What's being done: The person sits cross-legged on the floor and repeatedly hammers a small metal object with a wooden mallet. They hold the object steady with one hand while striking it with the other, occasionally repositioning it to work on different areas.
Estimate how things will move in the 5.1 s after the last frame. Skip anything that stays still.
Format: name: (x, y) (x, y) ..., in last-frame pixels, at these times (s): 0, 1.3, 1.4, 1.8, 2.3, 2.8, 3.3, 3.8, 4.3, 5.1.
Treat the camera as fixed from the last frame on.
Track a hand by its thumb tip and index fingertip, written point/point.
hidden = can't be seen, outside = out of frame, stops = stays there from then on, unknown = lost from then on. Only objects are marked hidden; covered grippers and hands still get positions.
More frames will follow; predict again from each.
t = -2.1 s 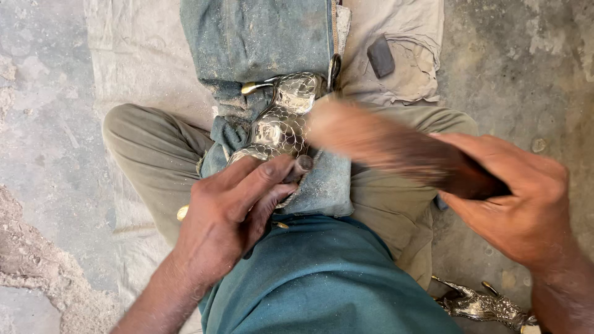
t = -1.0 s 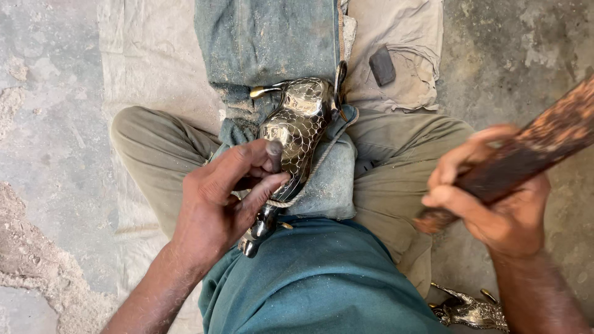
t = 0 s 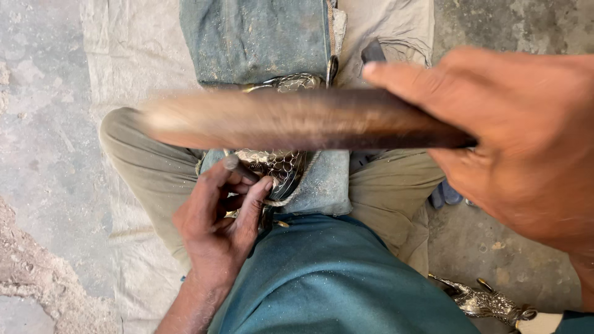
wooden mallet stick: (311, 119) (403, 181) (519, 166) (378, 160) (308, 145) (231, 150) (229, 160) (268, 135) (290, 109) (397, 118)
small metal punch: (243, 172) (317, 188) (320, 192) (281, 209) (252, 214) (230, 218) (166, 199) (160, 191) (129, 159) (226, 139)
engraved metal bull figurine: (277, 156) (277, 156) (277, 156) (277, 156) (275, 148) (278, 130) (265, 135) (246, 156) (265, 151) (283, 138)
white rope loop: (301, 183) (301, 183) (301, 183) (301, 183) (287, 198) (255, 204) (209, 190) (218, 172) (220, 159) (276, 99)
left hand: (265, 183)/(237, 158) (285, 204)/(319, 173) (282, 204)/(322, 177) (264, 212)/(288, 194) (241, 217)/(263, 183) (219, 234)/(224, 208) (164, 213)/(158, 194) (144, 180)/(142, 177) (140, 148)/(127, 138) (240, 172)/(227, 149)
right hand: (422, 135)/(383, 67) (426, 194)/(436, 173) (427, 179)/(439, 176) (380, 180)/(393, 166) (312, 197)/(314, 164) (281, 188)/(282, 150) (264, 185)/(277, 147) (276, 179)/(292, 130) (295, 140)/(315, 118) (359, 161)/(368, 133)

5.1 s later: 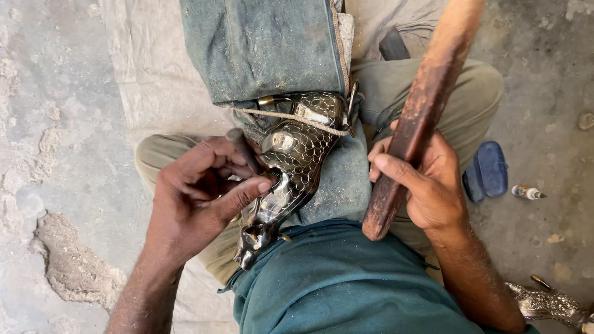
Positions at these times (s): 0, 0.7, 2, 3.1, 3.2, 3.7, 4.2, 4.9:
wooden mallet stick: (424, 111) (473, 118) (358, 133) (527, 181) (438, 199) (532, 174) (448, 147) (437, 87)
small metal punch: (247, 153) (312, 166) (268, 181) (346, 201) (354, 203) (313, 192) (308, 175) (275, 176)
left hand: (262, 184)/(249, 163) (301, 192)/(311, 147) (288, 197)/(265, 170) (292, 209)/(344, 186) (300, 205)/(349, 189) (298, 206)/(313, 179) (295, 199)/(305, 162) (285, 202)/(271, 170)
right hand: (384, 160)/(393, 131) (425, 211)/(435, 160) (427, 127)/(373, 76) (448, 187)/(458, 179) (451, 199)/(454, 184) (437, 198)/(453, 191) (459, 175)/(478, 139) (436, 127)/(438, 91)

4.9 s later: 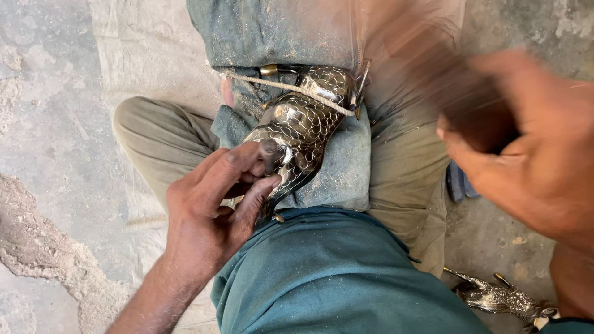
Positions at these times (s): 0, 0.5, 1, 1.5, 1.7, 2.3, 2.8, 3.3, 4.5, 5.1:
wooden mallet stick: (445, 79) (511, 38) (394, 69) (352, 95) (378, 106) (313, 97) (361, 44) (418, 147) (452, 197) (532, 267)
small metal punch: (269, 156) (245, 161) (158, 167) (192, 204) (187, 212) (200, 234) (240, 209) (252, 193) (372, 175) (396, 207)
engraved metal bull figurine: (297, 135) (297, 135) (297, 135) (299, 138) (300, 141) (294, 142) (308, 126) (322, 120) stops
left hand: (277, 184)/(265, 149) (262, 184)/(242, 160) (187, 174)/(151, 148) (229, 204)/(215, 195) (229, 211)/(210, 202) (235, 224)/(218, 218) (279, 200)/(264, 186) (279, 202)/(271, 182) (324, 183)/(375, 160) (355, 189)/(393, 191)
right hand: (438, 120)/(447, 84) (363, 68)/(372, 23) (371, 152)/(381, 115) (323, 179)/(341, 128) (329, 166)/(352, 120) (303, 170)/(332, 116) (327, 124)/(341, 86) (381, 183)/(389, 155) (458, 227)/(485, 213) (431, 238)/(454, 230)

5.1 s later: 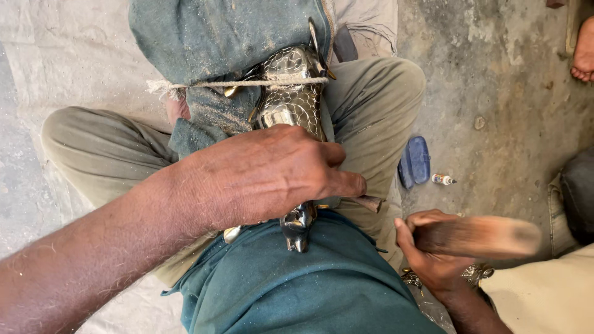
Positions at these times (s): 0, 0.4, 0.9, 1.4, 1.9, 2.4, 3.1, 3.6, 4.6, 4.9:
wooden mallet stick: (475, 238) (428, 263) (450, 172) (394, 189) (376, 144) (358, 134) (457, 130) (513, 208) (467, 163) (430, 176)
small metal punch: (364, 201) (356, 225) (329, 159) (332, 186) (294, 170) (262, 164) (318, 163) (347, 192) (313, 162) (318, 179)
left hand: (325, 189)/(359, 186) (326, 202)/(349, 202) (313, 179)/(334, 151) (286, 189)/(332, 168) (285, 189)/(294, 158) (274, 181)/(259, 158) (302, 184)/(318, 153) (303, 188)/(345, 179) (300, 188)/(313, 155) (287, 194)/(317, 162)
right hand: (393, 225)/(411, 215) (392, 221)/(411, 219) (392, 220)/(410, 195) (414, 197)/(422, 178) (434, 169)/(429, 135) (452, 154)/(424, 96) (438, 170)/(453, 144) (414, 186)/(437, 178) (400, 188)/(414, 174) (405, 179)/(412, 162)

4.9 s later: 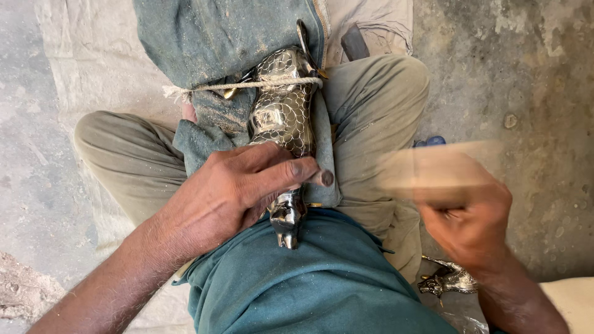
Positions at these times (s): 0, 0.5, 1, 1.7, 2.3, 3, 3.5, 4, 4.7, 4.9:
wooden mallet stick: (441, 176) (386, 144) (482, 96) (538, 203) (404, 216) (445, 151) (370, 166) (413, 89) (382, 50) (368, 49)
small metal punch: (318, 178) (296, 169) (293, 159) (342, 192) (347, 226) (305, 164) (305, 186) (248, 111) (284, 117) (275, 118)
left hand: (288, 192)/(318, 160) (287, 191)/(290, 163) (292, 189)/(289, 151) (298, 192)/(340, 177) (322, 216)/(346, 209) (298, 191)/(305, 158) (283, 198)/(299, 179) (265, 144)/(254, 118) (284, 154)/(288, 110) (278, 160)/(275, 120)
right hand: (415, 180)/(422, 162) (429, 160)/(434, 121) (423, 163)/(440, 129) (436, 182)/(456, 170) (426, 171)/(434, 178) (432, 170)/(452, 145) (434, 175)/(421, 147) (382, 152)/(390, 123) (377, 116)/(389, 79) (378, 116)/(371, 75)

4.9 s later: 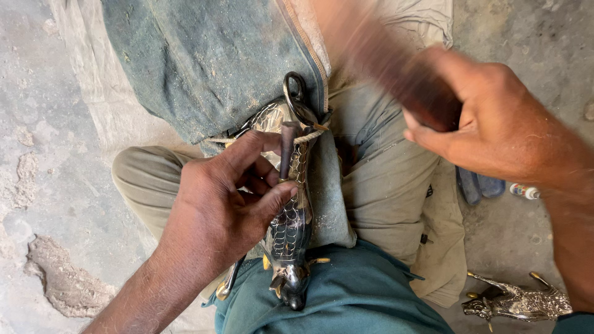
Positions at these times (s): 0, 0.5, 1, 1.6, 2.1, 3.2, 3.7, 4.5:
wooden mallet stick: (390, 60) (360, 124) (386, 115) (397, 151) (459, 112) (480, 136) (547, 130) (445, 160)
small metal punch: (287, 150) (294, 169) (296, 170) (304, 185) (310, 191) (333, 215) (181, 301) (234, 188)
engraved metal bull figurine: (292, 176) (292, 176) (292, 176) (292, 176) (292, 176) (292, 176) (292, 176) (341, 179)
left hand: (291, 194)/(286, 152) (299, 208)/(289, 163) (295, 210)/(294, 163) (296, 217)/(304, 172) (303, 220)/(310, 180) (315, 236)/(327, 207) (233, 268)/(208, 248) (256, 206)/(237, 188)
right hand: (404, 135)/(393, 90) (422, 145)/(411, 110) (423, 166)/(413, 119) (431, 181)/(423, 139) (446, 184)/(454, 134) (459, 184)/(469, 146) (450, 186)/(462, 156) (424, 200)/(435, 183)

